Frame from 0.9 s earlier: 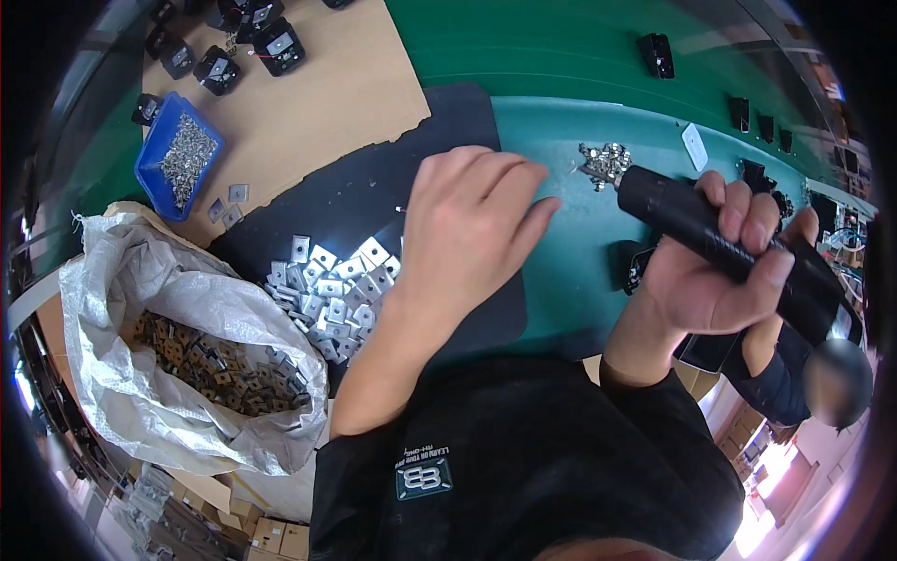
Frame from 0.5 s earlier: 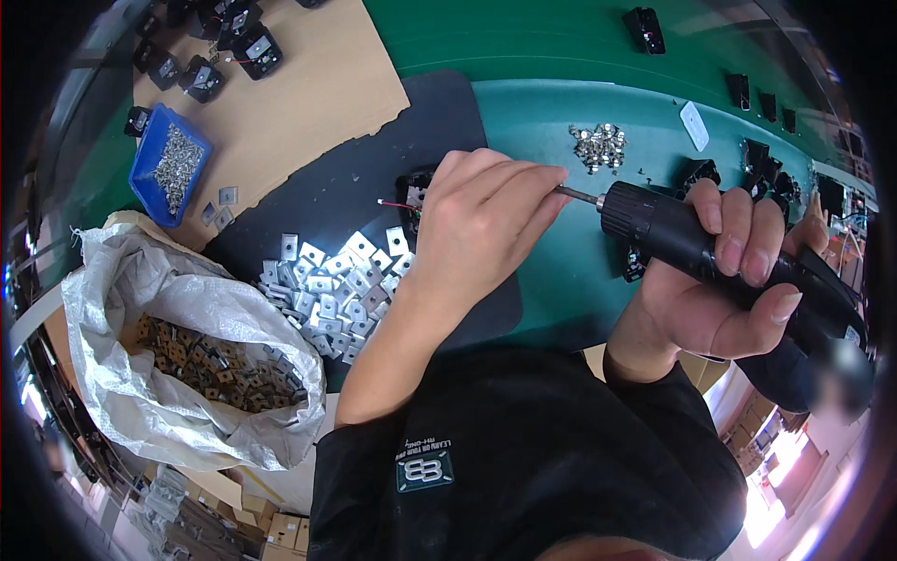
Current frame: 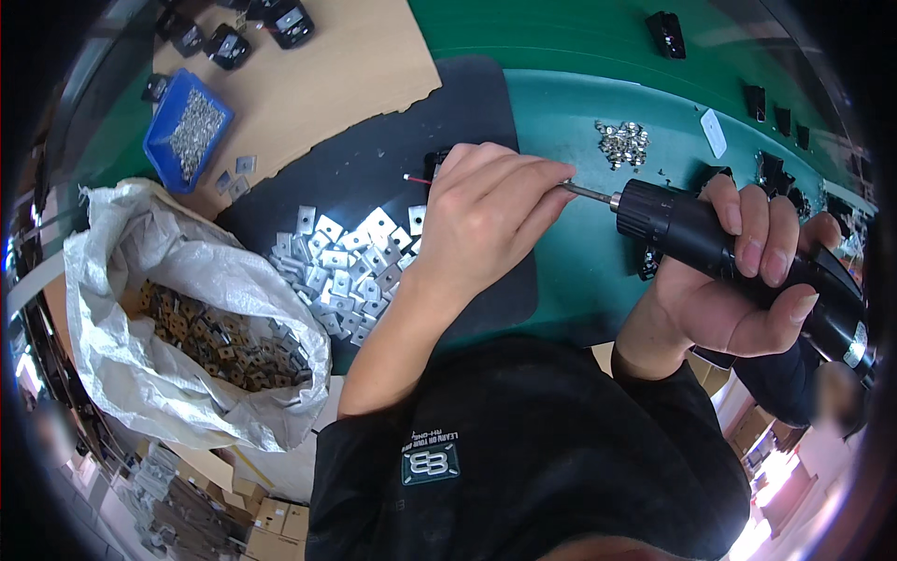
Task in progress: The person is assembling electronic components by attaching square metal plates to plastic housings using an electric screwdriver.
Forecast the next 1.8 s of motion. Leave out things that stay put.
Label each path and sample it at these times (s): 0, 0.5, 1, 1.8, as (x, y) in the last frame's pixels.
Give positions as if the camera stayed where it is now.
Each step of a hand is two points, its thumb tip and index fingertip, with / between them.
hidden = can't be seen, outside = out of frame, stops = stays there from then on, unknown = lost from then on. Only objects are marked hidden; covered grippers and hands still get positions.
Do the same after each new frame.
black electric screwdriver: (740, 258) (723, 267) (693, 288) (672, 290)
left hand: (560, 194)/(562, 174) (534, 209)/(535, 192) (519, 229)/(514, 211) (512, 241)/(507, 226)
right hand: (801, 322)/(828, 237) (791, 347)/(826, 245) (756, 373)/(805, 270) (725, 381)/(768, 274)

